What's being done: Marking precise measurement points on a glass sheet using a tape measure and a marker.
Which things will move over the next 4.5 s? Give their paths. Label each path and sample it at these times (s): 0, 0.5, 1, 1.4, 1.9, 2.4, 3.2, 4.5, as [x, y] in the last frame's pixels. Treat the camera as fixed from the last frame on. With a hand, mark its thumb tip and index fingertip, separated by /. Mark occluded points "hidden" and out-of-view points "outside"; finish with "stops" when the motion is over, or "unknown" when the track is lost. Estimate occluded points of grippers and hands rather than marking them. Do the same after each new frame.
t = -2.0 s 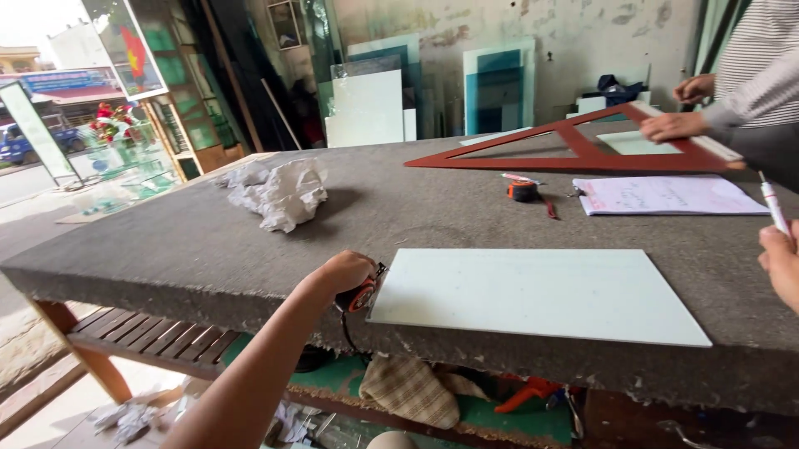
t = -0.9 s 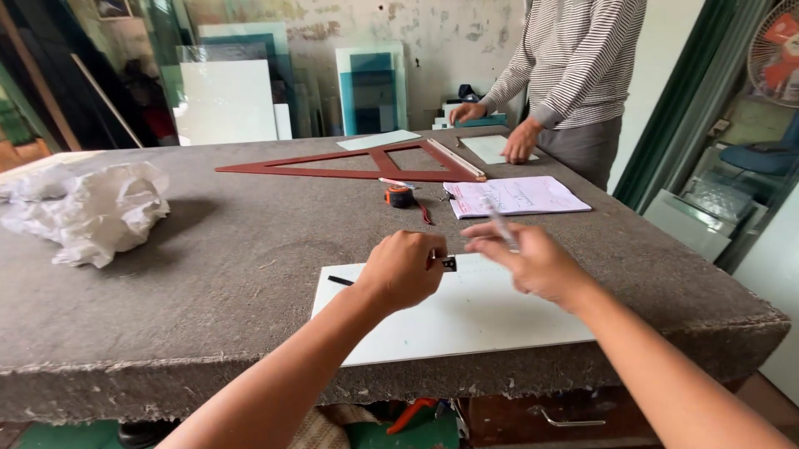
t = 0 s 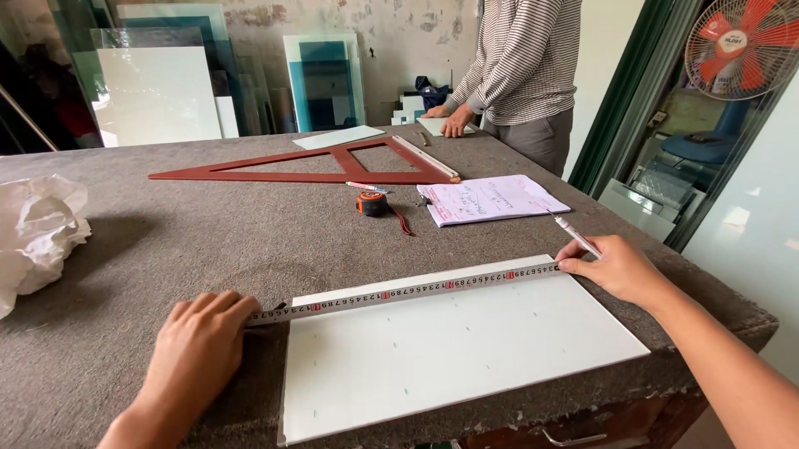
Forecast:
orange and black tape measure with steel blade: [399, 293] [403, 291] [383, 291] [375, 294] stops
white marker pen with green band: [577, 236] [541, 201] [484, 241] [445, 264] [442, 272] [437, 276] [438, 277] [429, 283]
left hand: [236, 328]/[256, 310] [277, 312]/[269, 322] [278, 307]/[272, 321] [279, 309]/[270, 322] [283, 309]/[270, 322] [284, 310]/[274, 320] [283, 312]/[275, 321] [286, 316]/[273, 323]
right hand: [561, 262]/[563, 268] [545, 221]/[529, 183] [459, 233]/[463, 255] [409, 276]/[415, 273] [413, 275]/[420, 282] [408, 279]/[425, 285] [409, 280]/[425, 286] [408, 285]/[417, 292]

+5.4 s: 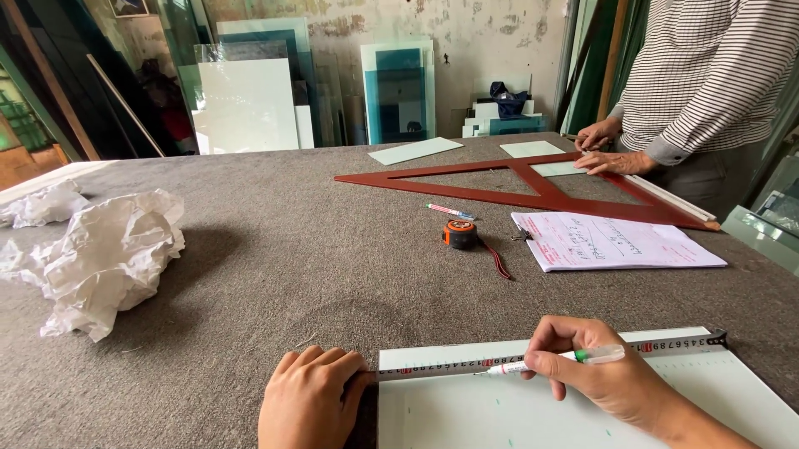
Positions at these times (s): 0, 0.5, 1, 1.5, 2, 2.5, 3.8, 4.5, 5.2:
white marker pen with green band: [554, 360] [556, 358] [556, 360] [554, 357] [550, 358] [550, 360] [541, 358] [538, 358] [574, 358]
right hand: [524, 358]/[537, 370] [525, 357]/[534, 366] [526, 359]/[535, 368] [527, 353]/[536, 363] [520, 357]/[529, 368] [521, 359]/[530, 368] [511, 358]/[521, 368] [509, 365]/[514, 366] [582, 285]/[556, 356]

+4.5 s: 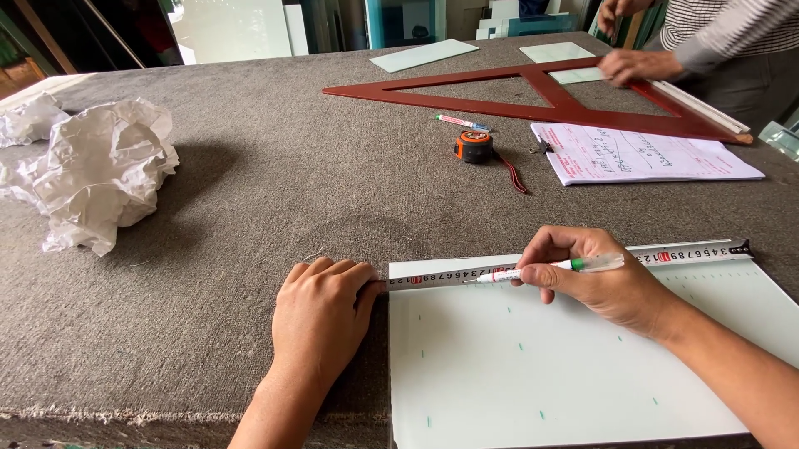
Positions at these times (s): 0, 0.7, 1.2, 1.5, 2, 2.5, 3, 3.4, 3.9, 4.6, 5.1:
orange and black tape measure with steel blade: [472, 273] [495, 271] [469, 276] [467, 276] [466, 275] [465, 275] [464, 275] [459, 275] stops
white marker pen with green band: [551, 268] [590, 268] [554, 261] [548, 264] [544, 266] [544, 266] [545, 265] [536, 270] [536, 270] [539, 267] [534, 259]
right hand: [520, 275]/[525, 276] [610, 191]/[569, 266] [548, 250]/[532, 266] [537, 255]/[532, 270] [531, 259]/[527, 272] [531, 259]/[527, 272] [533, 256]/[527, 269] [526, 266]/[517, 272] [524, 267]/[516, 272] [528, 262]/[521, 268] [527, 246]/[519, 256]

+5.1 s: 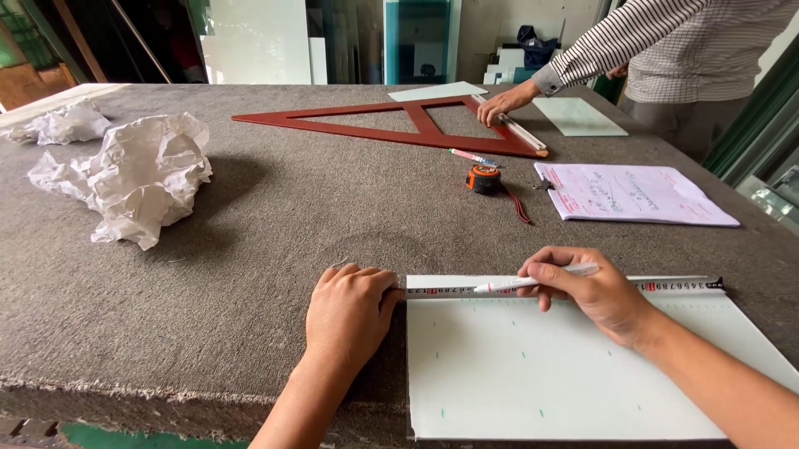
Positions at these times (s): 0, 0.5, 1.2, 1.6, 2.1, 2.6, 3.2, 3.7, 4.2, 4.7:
white marker pen with green band: [536, 279] [529, 286] [530, 286] [528, 286] [528, 288] [525, 284] [521, 288] [520, 290] [523, 286] [521, 274]
right hand: [530, 268]/[522, 276] [524, 277]/[515, 282] [519, 281]/[514, 291] [519, 282]/[512, 290] [518, 282]/[513, 292] [517, 280]/[510, 285] [511, 289]/[505, 292] [511, 290]/[504, 293] [517, 281]/[509, 288] [517, 264]/[508, 273]

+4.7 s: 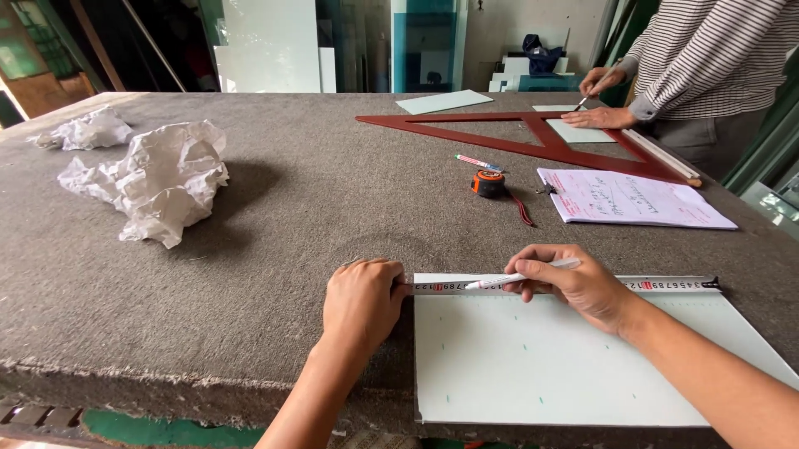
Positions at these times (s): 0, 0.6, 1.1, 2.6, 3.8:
white marker pen with green band: [522, 274] [517, 280] [512, 283] stops
right hand: [517, 265]/[509, 273] [509, 276]/[499, 283] [504, 281]/[493, 285] stops

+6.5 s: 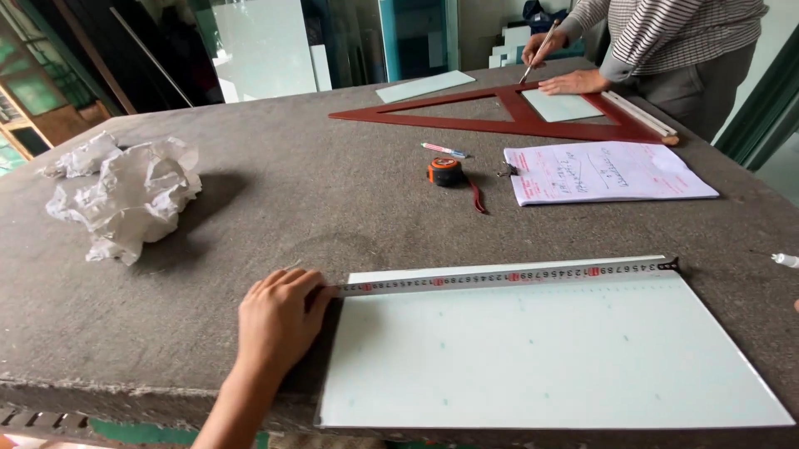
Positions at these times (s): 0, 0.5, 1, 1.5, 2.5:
orange and black tape measure with steel blade: [481, 278] [478, 295] [473, 319] [466, 351] [458, 349]
left hand: [334, 288]/[320, 294] [320, 289]/[318, 296] [313, 314]/[310, 314] [306, 349]/[299, 342] [296, 342]/[301, 346]

